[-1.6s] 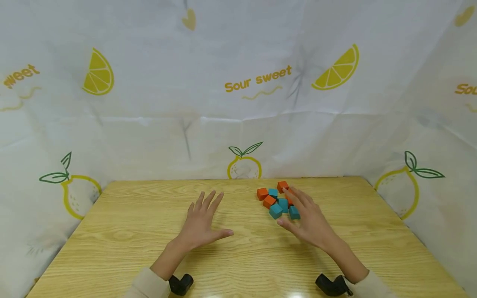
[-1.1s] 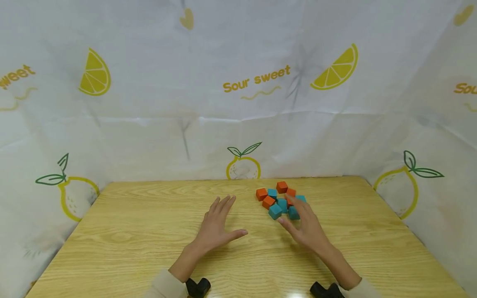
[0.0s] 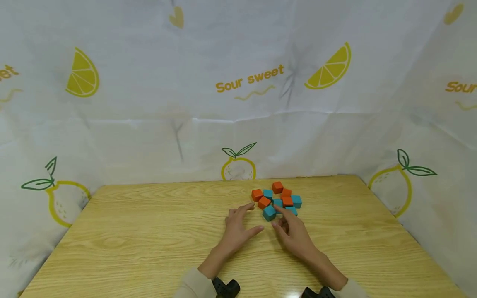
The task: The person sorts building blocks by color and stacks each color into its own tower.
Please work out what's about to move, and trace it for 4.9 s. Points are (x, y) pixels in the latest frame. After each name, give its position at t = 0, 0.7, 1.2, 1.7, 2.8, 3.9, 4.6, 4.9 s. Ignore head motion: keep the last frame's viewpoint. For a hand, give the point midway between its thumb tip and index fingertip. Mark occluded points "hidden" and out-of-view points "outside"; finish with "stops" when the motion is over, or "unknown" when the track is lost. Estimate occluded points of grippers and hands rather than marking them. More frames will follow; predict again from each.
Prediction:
blue cube block: (269, 213) (266, 216) (265, 216) (262, 216) (228, 224) (208, 233) stops
left hand: (265, 216) (267, 216) (268, 216) (266, 217) (231, 225) (211, 235) stops
right hand: (279, 216) (276, 215) (273, 216) (271, 217) (236, 225) (216, 233) stops

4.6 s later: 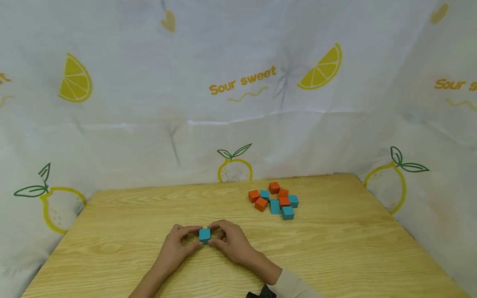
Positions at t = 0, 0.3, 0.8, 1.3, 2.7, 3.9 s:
right hand: (213, 236) (213, 236) (222, 223) (237, 215) (264, 206) (272, 201)

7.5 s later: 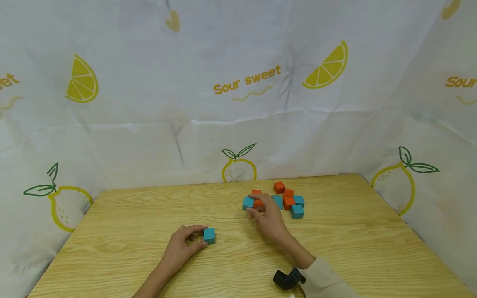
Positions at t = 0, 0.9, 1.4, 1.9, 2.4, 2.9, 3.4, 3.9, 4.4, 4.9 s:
blue cube block: (248, 204) (229, 224) (223, 231) stops
right hand: (253, 203) (234, 223) (227, 231) (225, 232) (225, 232) (225, 232) (238, 223) (275, 213) (301, 207) (307, 208)

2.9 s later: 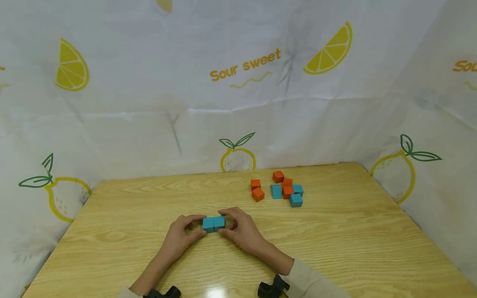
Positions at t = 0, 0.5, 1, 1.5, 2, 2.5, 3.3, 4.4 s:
right hand: (224, 222) (237, 214) (273, 204) (300, 198) (306, 198) (303, 200) (304, 201) (300, 201)

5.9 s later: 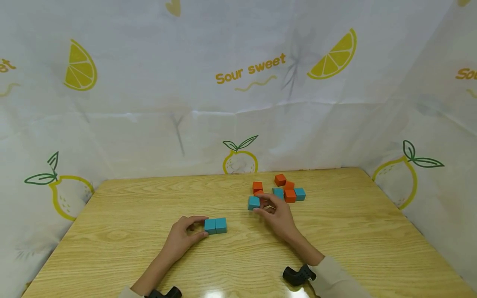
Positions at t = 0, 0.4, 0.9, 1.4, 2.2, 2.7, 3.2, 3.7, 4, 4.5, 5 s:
blue cube block: (254, 204) (246, 203) (236, 205) (227, 209) (210, 219) stops
right hand: (261, 204) (254, 204) (244, 206) (234, 210) (217, 220) stops

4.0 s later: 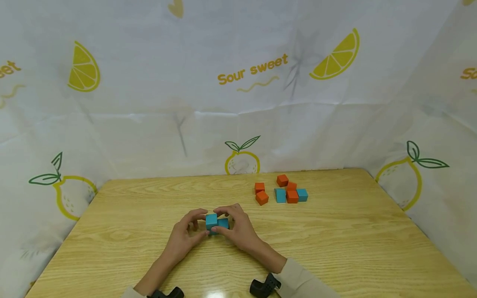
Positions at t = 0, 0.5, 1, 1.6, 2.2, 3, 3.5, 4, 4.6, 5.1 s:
right hand: (218, 222) (218, 221) (219, 222) (236, 214) (287, 198) (307, 193) (308, 193) stops

